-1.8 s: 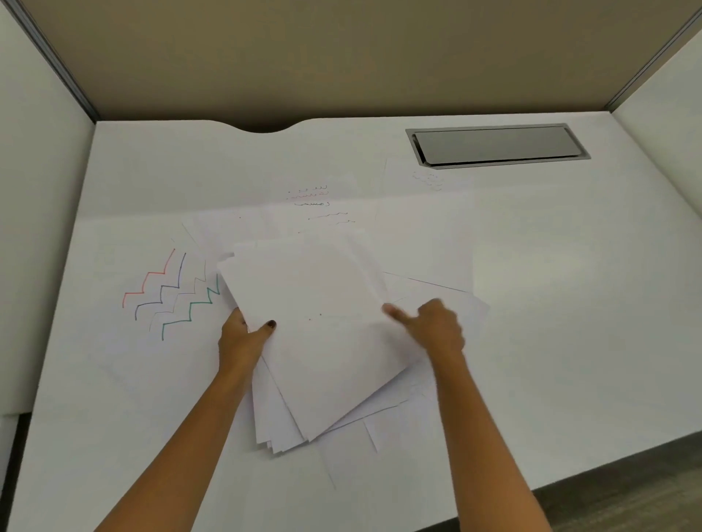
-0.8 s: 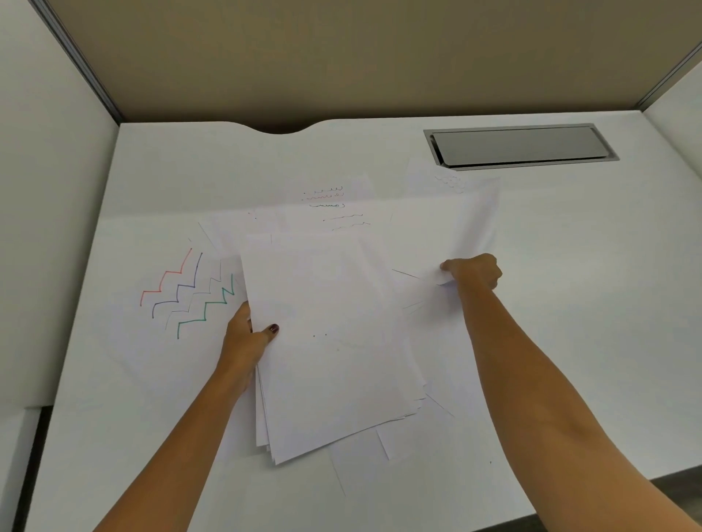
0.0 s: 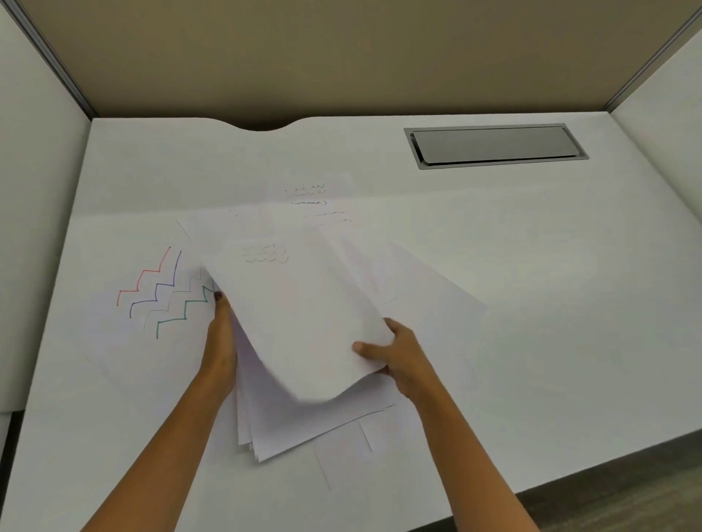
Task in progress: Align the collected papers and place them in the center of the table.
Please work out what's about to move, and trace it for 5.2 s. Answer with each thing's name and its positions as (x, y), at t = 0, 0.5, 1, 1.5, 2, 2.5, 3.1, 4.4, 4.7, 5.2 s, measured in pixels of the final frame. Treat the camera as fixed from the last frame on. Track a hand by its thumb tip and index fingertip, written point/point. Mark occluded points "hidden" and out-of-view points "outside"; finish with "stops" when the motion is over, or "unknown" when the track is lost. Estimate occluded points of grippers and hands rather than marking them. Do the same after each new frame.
stack of white papers: (313, 356) (305, 349) (299, 352) (299, 353) (309, 357) (318, 346) (366, 238) (337, 258) (343, 267) (360, 262)
sheet with faint wavy lines: (302, 307) (299, 338) (292, 345) (294, 351) (305, 352) hidden hidden hidden hidden hidden
sheets with five lines of colored writing: (324, 208) (324, 208) (330, 221) (376, 217) (403, 231) (316, 340) (366, 240) (334, 261) (341, 270) (358, 267)
left hand: (222, 290)/(242, 296) (251, 326)/(236, 314) (240, 334)/(223, 325) (246, 337)/(232, 324) (252, 312)/(244, 305) (275, 318)/(250, 291) (289, 252)/(257, 214) (281, 265)/(258, 240) (275, 262)/(243, 236) (202, 305)/(163, 310)
right hand: (353, 349)/(365, 328) (370, 310)/(388, 304) (364, 278)/(403, 269) (416, 244)/(424, 244) (429, 292)/(444, 286) (362, 359)/(387, 352) (409, 281)/(432, 274) (404, 293)/(404, 286) (410, 288)/(421, 283) (426, 265)/(430, 262)

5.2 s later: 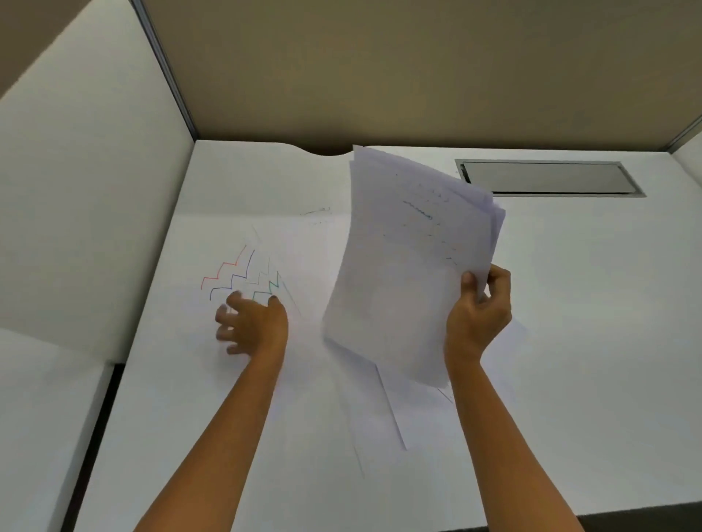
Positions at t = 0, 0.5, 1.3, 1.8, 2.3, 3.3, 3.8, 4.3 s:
stack of white papers: (411, 269) (435, 285) (440, 283) (384, 325) (384, 323) (437, 307) (460, 303) (417, 308)
sheets with five lines of colored writing: (411, 269) (435, 285) (440, 283) hidden hidden hidden hidden hidden
sheets with colored zigzags: (241, 313) (245, 321) (279, 232) (370, 308) (383, 319) (437, 299) (460, 295) hidden
sheets with three lines of small writing: (313, 258) (313, 258) (313, 258) (313, 258) (313, 258) (330, 253) (329, 213) (407, 265)
left hand: (272, 293)/(239, 295) (236, 323)/(171, 332) (232, 234)/(230, 221) (317, 280)/(298, 271) (341, 290)/(331, 276) (306, 269)/(278, 272) (297, 223)/(283, 209) (360, 261)/(352, 249)
right hand: (472, 276)/(475, 273) (487, 297)/(494, 295) (487, 297)/(496, 293) (433, 314)/(439, 305) (439, 306)/(430, 298) (475, 315)/(489, 297) (498, 311)/(514, 295) (457, 313)/(465, 296)

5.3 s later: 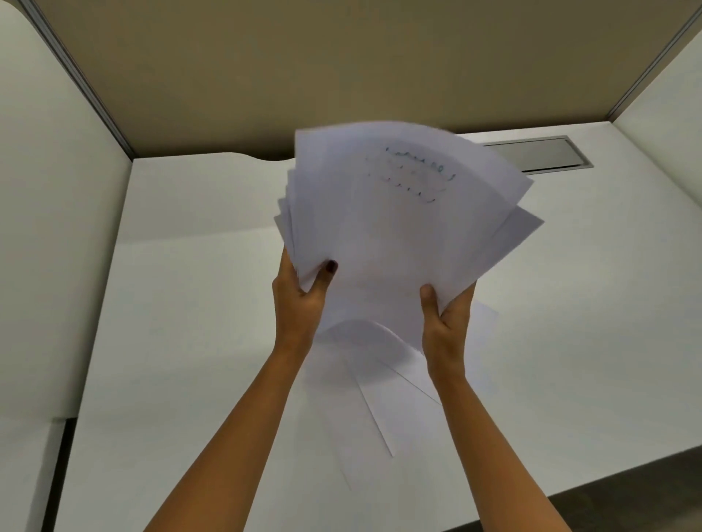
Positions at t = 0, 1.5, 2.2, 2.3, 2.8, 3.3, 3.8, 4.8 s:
stack of white papers: (384, 236) (313, 363) (326, 367) (326, 367) (327, 362) (329, 361) (331, 359) (335, 358)
sheets with three lines of small writing: (384, 236) (311, 361) (322, 364) (323, 365) hidden hidden hidden hidden
blank white sheet: (417, 356) (414, 323) (452, 258) (418, 282) (327, 350) (330, 352) (331, 351) hidden
sheet with blue, green and red scribbles: hidden hidden (400, 338) (400, 338) (400, 338) (411, 342) (435, 295) (330, 346)
left hand: (334, 262)/(305, 231) (275, 348)/(264, 337) (289, 348)/(278, 337) (291, 347)/(281, 336) (293, 344)/(274, 330) (290, 347)/(266, 327) (290, 343)/(271, 321) (272, 317)/(270, 318)
right hand: (423, 285)/(456, 258) (434, 329)/(472, 306) (483, 291)/(505, 295) (452, 307)/(472, 310) (386, 347)/(410, 346) (428, 328)/(469, 326) (501, 301)/(504, 299) (390, 342)/(399, 335)

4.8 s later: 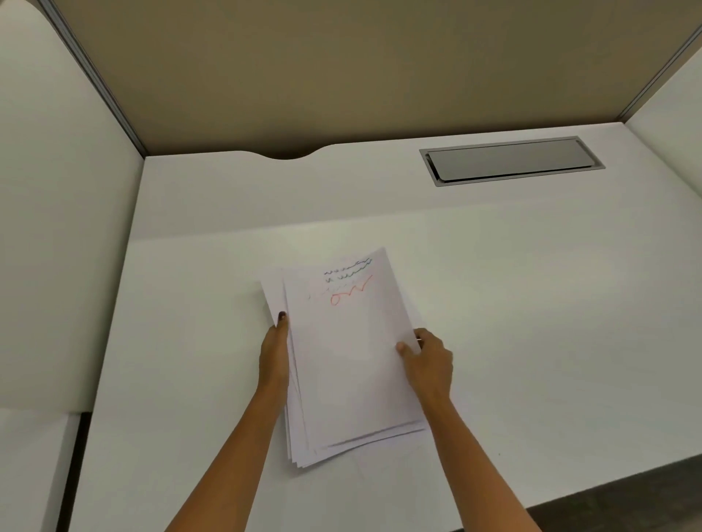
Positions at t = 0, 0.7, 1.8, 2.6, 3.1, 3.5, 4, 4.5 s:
stack of white papers: (346, 356) (342, 355) (364, 370) (397, 273) (393, 298) (383, 292) (385, 284) (386, 270)
sheet with blue, green and red scribbles: (351, 346) (344, 350) (366, 377) (408, 296) (420, 334) (403, 321) (409, 307) (413, 283)
left hand: (284, 315)/(281, 316) (305, 340)/(286, 319) (329, 351)/(305, 334) (346, 287)/(325, 252) (337, 301)/(328, 276) (331, 297)/(310, 264) (326, 259)/(311, 235) (335, 268)/(317, 235)
right hand: (400, 341)/(409, 335) (415, 345)/(442, 340) (408, 335)/(426, 352) (433, 304)/(457, 286) (447, 309)/(480, 293) (447, 304)/(456, 290) (450, 300)/(470, 288) (451, 301)/(460, 279)

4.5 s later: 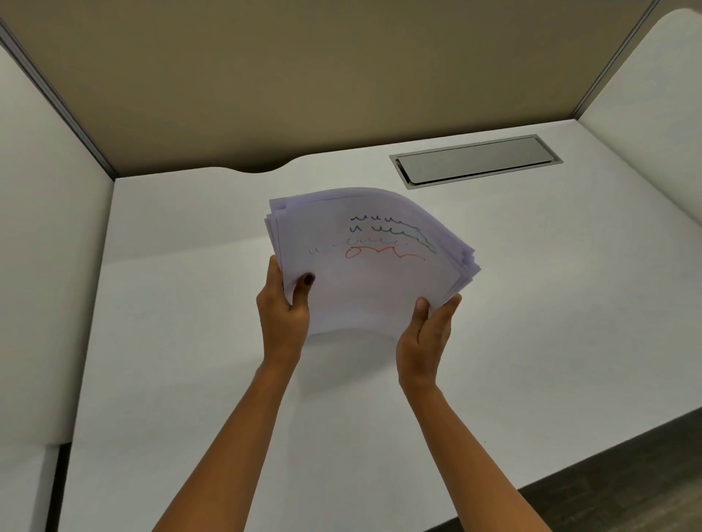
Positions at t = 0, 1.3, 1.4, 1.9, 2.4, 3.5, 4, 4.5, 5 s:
stack of white papers: (360, 272) (357, 268) (356, 270) (362, 276) (364, 257) (362, 273) (364, 275) (361, 271) (360, 259)
sheet with blue, green and red scribbles: (360, 272) (357, 268) (356, 270) (362, 276) (364, 257) (362, 273) (364, 275) (361, 271) (360, 259)
left hand: (310, 273)/(290, 243) (310, 286)/(300, 256) (310, 284)/(298, 257) (310, 284)/(305, 267) (312, 267)/(301, 249) (304, 183)/(289, 183) (307, 182)/(289, 194) (288, 242)/(295, 239) (297, 244)/(297, 236)
right hand: (424, 296)/(430, 274) (357, 213)/(353, 195) (358, 215)/(353, 208) (452, 246)/(498, 239) (425, 289)/(425, 277) (426, 286)/(430, 273) (422, 286)/(432, 266) (420, 290)/(422, 276) (420, 277)/(421, 269)

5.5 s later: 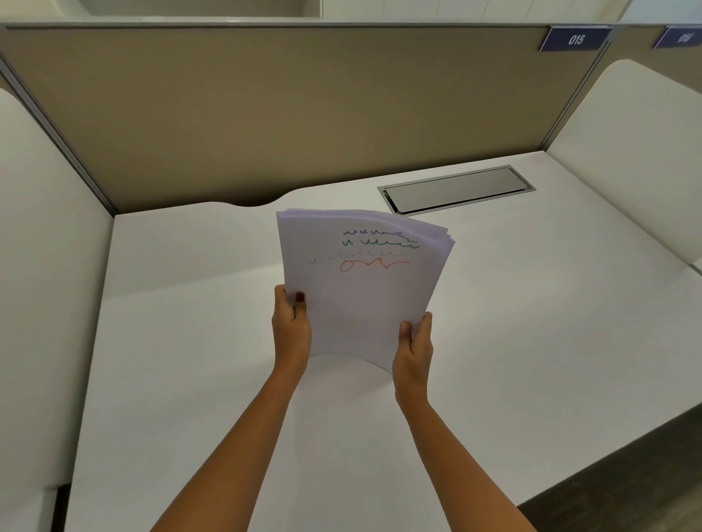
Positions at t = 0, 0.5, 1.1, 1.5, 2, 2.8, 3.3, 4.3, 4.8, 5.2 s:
stack of white papers: (356, 287) (360, 301) (363, 299) (364, 306) (365, 312) (362, 298) (358, 319) (356, 359) stops
sheet with blue, green and red scribbles: (356, 287) (360, 301) (363, 299) (364, 306) (365, 312) (362, 298) (358, 319) (356, 359) stops
left hand: (298, 293)/(302, 289) (310, 304)/(301, 294) (307, 304)/(307, 295) (300, 262)/(306, 259) (297, 238)/(291, 241) (307, 282)/(300, 264) (299, 302)/(297, 297) (310, 337)/(298, 325) (309, 333)/(294, 324) (361, 305)/(353, 285)
right hand: (408, 322)/(403, 317) (409, 327)/(417, 319) (411, 328)/(415, 319) (416, 335)/(417, 329) (417, 327)/(429, 315) (426, 309)/(426, 304) (416, 320)/(410, 319) (405, 350)/(409, 342) (410, 356)/(427, 342) (323, 466)/(325, 404)

